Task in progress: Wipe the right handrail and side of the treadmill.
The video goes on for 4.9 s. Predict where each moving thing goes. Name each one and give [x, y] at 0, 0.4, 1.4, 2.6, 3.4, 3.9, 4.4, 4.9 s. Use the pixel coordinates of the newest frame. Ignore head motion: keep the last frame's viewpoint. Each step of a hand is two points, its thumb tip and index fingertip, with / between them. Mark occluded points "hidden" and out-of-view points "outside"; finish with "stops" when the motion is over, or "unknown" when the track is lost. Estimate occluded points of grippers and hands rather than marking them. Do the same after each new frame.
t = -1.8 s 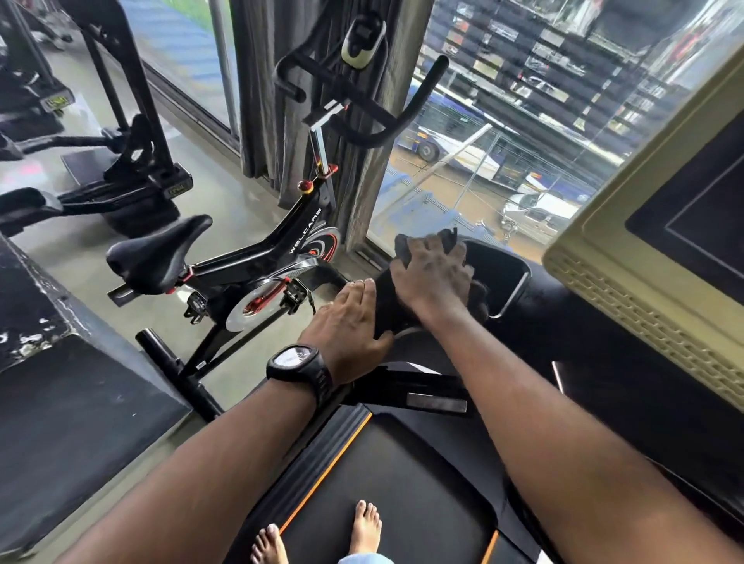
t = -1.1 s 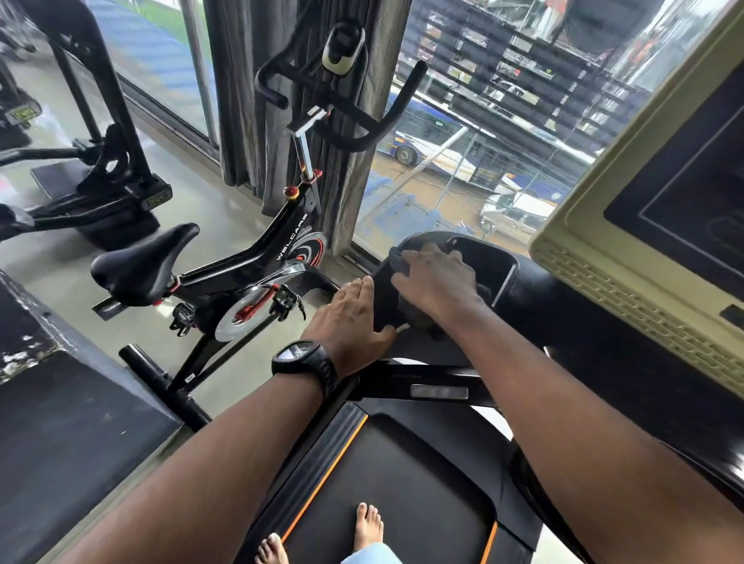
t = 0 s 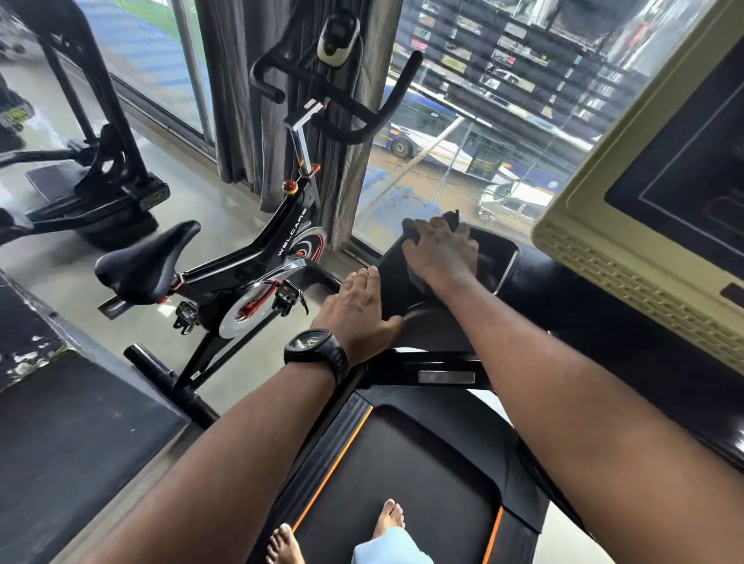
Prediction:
dark grey cleaning cloth: [436, 249] [444, 240] [433, 248] [445, 257] [447, 242] [425, 269] [420, 269] [436, 244]
right hand: [407, 241]/[416, 230] [418, 231]/[431, 228] [397, 245]/[401, 233] [409, 244]/[419, 231] [425, 226]/[437, 229] [384, 266]/[390, 250] [373, 263]/[376, 258] [404, 232]/[412, 226]

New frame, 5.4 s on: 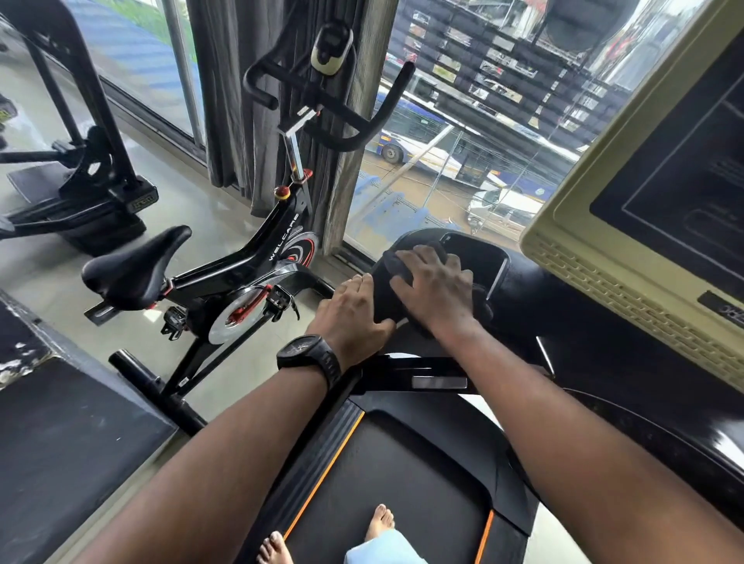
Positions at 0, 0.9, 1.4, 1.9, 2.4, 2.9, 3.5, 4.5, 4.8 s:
dark grey cleaning cloth: [430, 285] [448, 291] [431, 259] [443, 249] [447, 298] [504, 302] [504, 299] [514, 281] [515, 289]
left hand: [391, 317]/[367, 273] [403, 310]/[382, 264] [410, 302]/[387, 254] [411, 303]/[388, 256] [410, 307]/[386, 260] [413, 309]/[398, 261] stops
right hand: [393, 276]/[401, 255] [416, 293]/[420, 268] [397, 258]/[395, 241] [418, 240]/[425, 238] [411, 301]/[411, 279] [476, 289]/[480, 280] [486, 282]/[512, 265] [503, 267]/[512, 266] [498, 275]/[514, 266]

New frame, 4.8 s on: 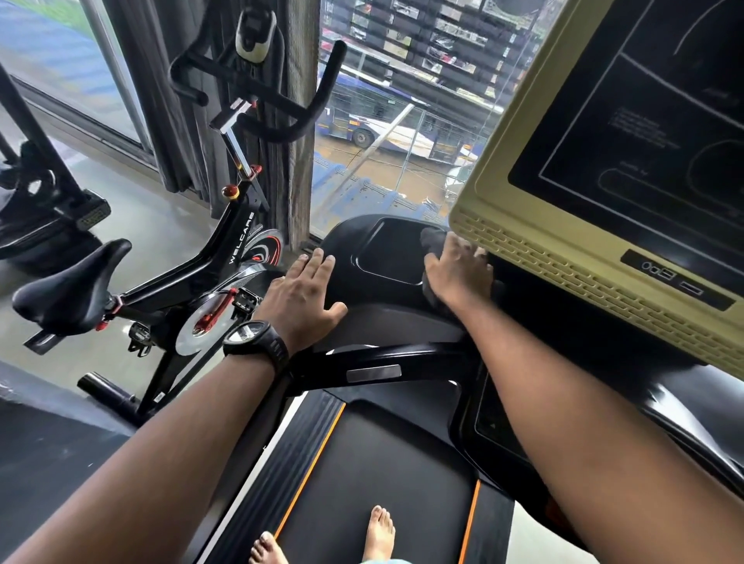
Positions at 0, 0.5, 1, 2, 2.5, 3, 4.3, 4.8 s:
dark grey cleaning cloth: [453, 267] [457, 285] [443, 265] [448, 281] [447, 288] [419, 287] [425, 291] [388, 291]
left hand: [342, 300]/[329, 252] [343, 302]/[328, 254] [341, 301]/[329, 252] [341, 303]/[329, 254] [342, 302]/[329, 254] [335, 306]/[325, 257] [303, 328]/[305, 277] [302, 325]/[306, 276]
right hand: [434, 256]/[452, 245] [442, 266]/[472, 260] [426, 246]/[434, 236] [428, 263]/[450, 255] [417, 271]/[442, 257] [389, 306]/[387, 268] [424, 326]/[407, 334] [378, 319]/[357, 328]

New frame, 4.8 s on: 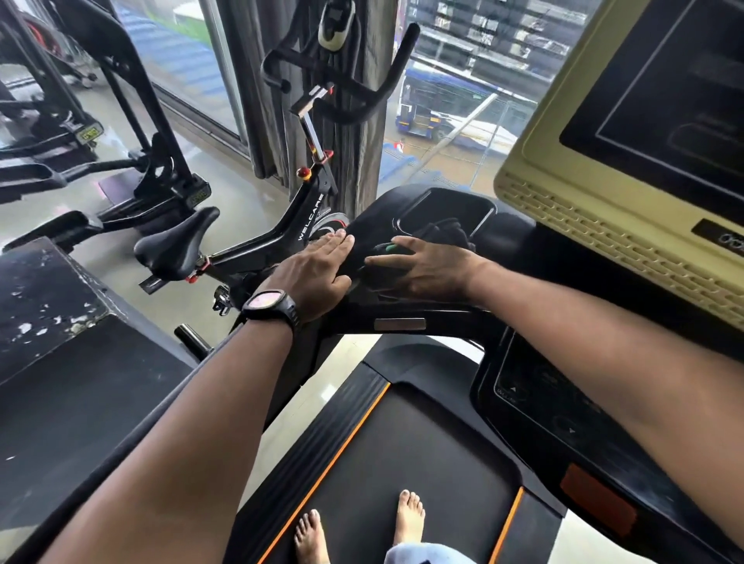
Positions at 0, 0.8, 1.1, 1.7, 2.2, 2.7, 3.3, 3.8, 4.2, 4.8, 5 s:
dark grey cleaning cloth: [425, 254] [416, 252] [408, 252] [478, 270] [466, 259] [437, 252] [408, 227] [389, 217] [403, 223] [390, 308] [389, 313]
left hand: [340, 273]/[348, 231] [342, 274]/[350, 232] [343, 268]/[351, 229] [340, 269]/[349, 229] [340, 269]/[351, 231] [342, 269]/[351, 230] [344, 272]/[352, 232] [342, 270]/[350, 229] [343, 270]/[350, 232] [326, 291]/[335, 252] [327, 291]/[335, 253]
right hand: [414, 280]/[392, 286] [396, 283]/[384, 291] [394, 282]/[376, 290] [470, 297]/[471, 300] [447, 287]/[427, 293] [400, 264]/[383, 230] [377, 223]/[392, 211] [352, 216]/[360, 210] [370, 213]/[390, 203] [352, 307]/[380, 291] [343, 303]/[370, 305]

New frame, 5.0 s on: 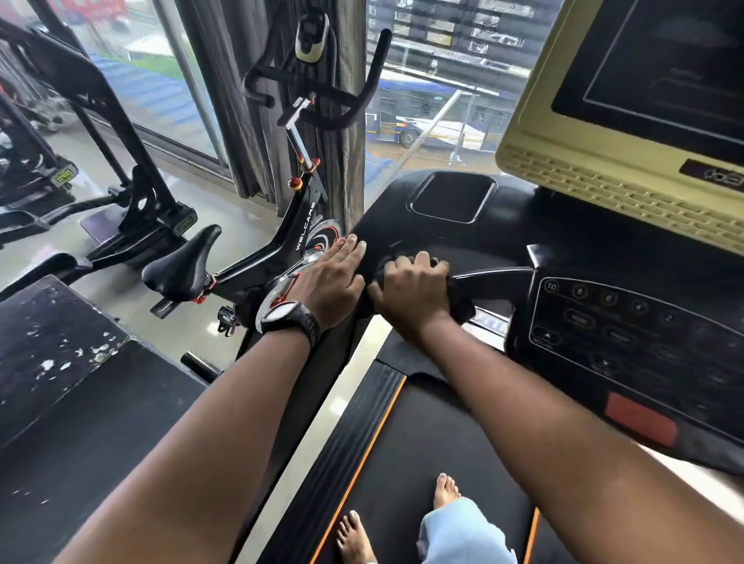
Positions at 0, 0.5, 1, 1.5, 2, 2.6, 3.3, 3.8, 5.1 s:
dark grey cleaning cloth: [418, 288] [427, 291] [431, 292] [420, 293] [428, 291] [455, 292] [460, 285] [466, 284] [477, 284]
right hand: [375, 285]/[399, 284] [388, 286]/[413, 287] [388, 285]/[414, 290] [387, 286]/[404, 293] [387, 286]/[412, 286] [420, 283]/[442, 289] [435, 284]/[455, 288] [438, 256]/[457, 263] [430, 270]/[461, 264]

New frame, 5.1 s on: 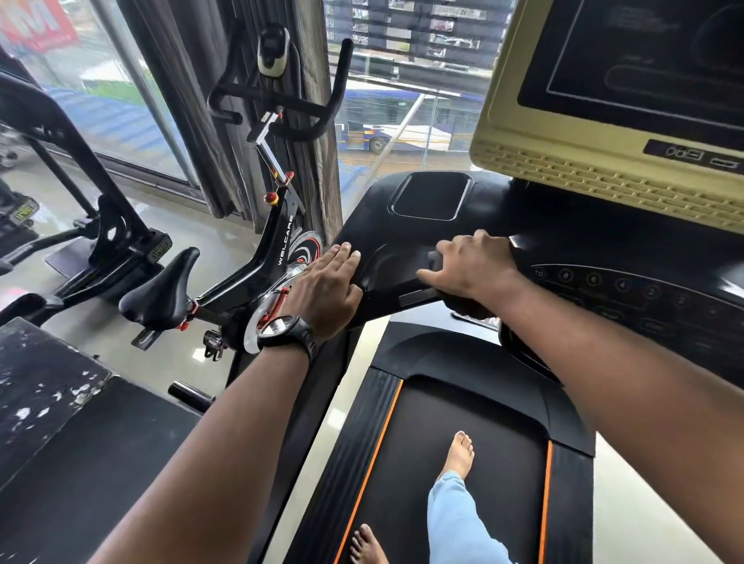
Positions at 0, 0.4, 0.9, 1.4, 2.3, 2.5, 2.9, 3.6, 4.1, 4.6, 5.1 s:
dark grey cleaning cloth: [465, 279] [441, 287] [410, 299] [429, 286] [469, 275] [464, 278] [451, 220] [437, 230] [472, 221] [445, 221] [476, 222]
left hand: [353, 283]/[353, 250] [353, 283]/[353, 250] [350, 284]/[352, 250] [351, 283]/[352, 251] [351, 282]/[352, 250] [351, 283]/[352, 250] [352, 267]/[348, 238] [356, 273]/[346, 242] stops
right hand: [418, 270]/[447, 261] [396, 279]/[417, 270] [378, 301]/[394, 305] [393, 284]/[414, 281] [428, 260]/[453, 259] [422, 296]/[449, 252] [416, 258]/[405, 240] [427, 258]/[407, 267] [472, 248]/[470, 254] [445, 259]/[431, 271] [472, 254]/[467, 261]

